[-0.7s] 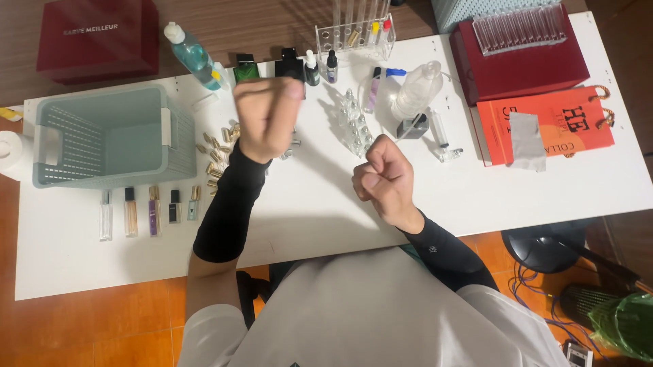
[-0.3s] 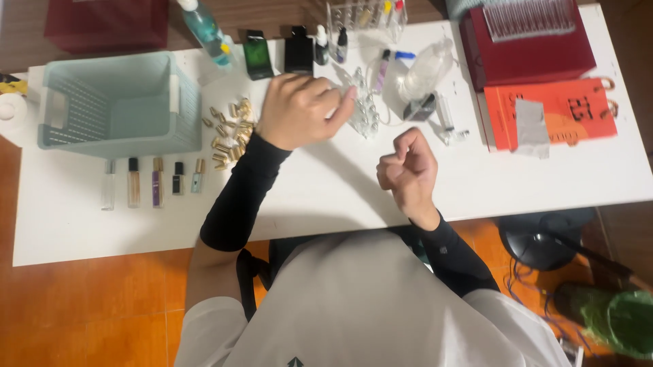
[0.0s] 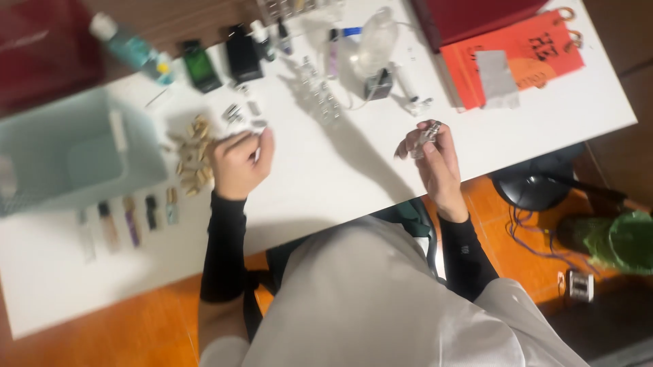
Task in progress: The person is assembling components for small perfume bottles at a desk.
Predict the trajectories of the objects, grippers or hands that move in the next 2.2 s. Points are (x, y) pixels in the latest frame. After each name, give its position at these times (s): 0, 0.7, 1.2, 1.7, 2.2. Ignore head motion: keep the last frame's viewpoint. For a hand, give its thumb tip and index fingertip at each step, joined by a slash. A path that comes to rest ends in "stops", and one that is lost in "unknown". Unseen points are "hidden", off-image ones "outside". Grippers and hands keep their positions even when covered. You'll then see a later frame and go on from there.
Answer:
small clear glass vial with silver top: (426, 138) (426, 107) stops
left hand: (270, 131)/(261, 155) (285, 118)/(292, 135) (285, 118)/(292, 136) (286, 121)/(290, 140) (282, 117)/(287, 141)
right hand: (427, 146)/(420, 126) (418, 114)/(433, 104) (415, 117)/(432, 103) (400, 135)/(413, 129) (324, 122)/(339, 112)

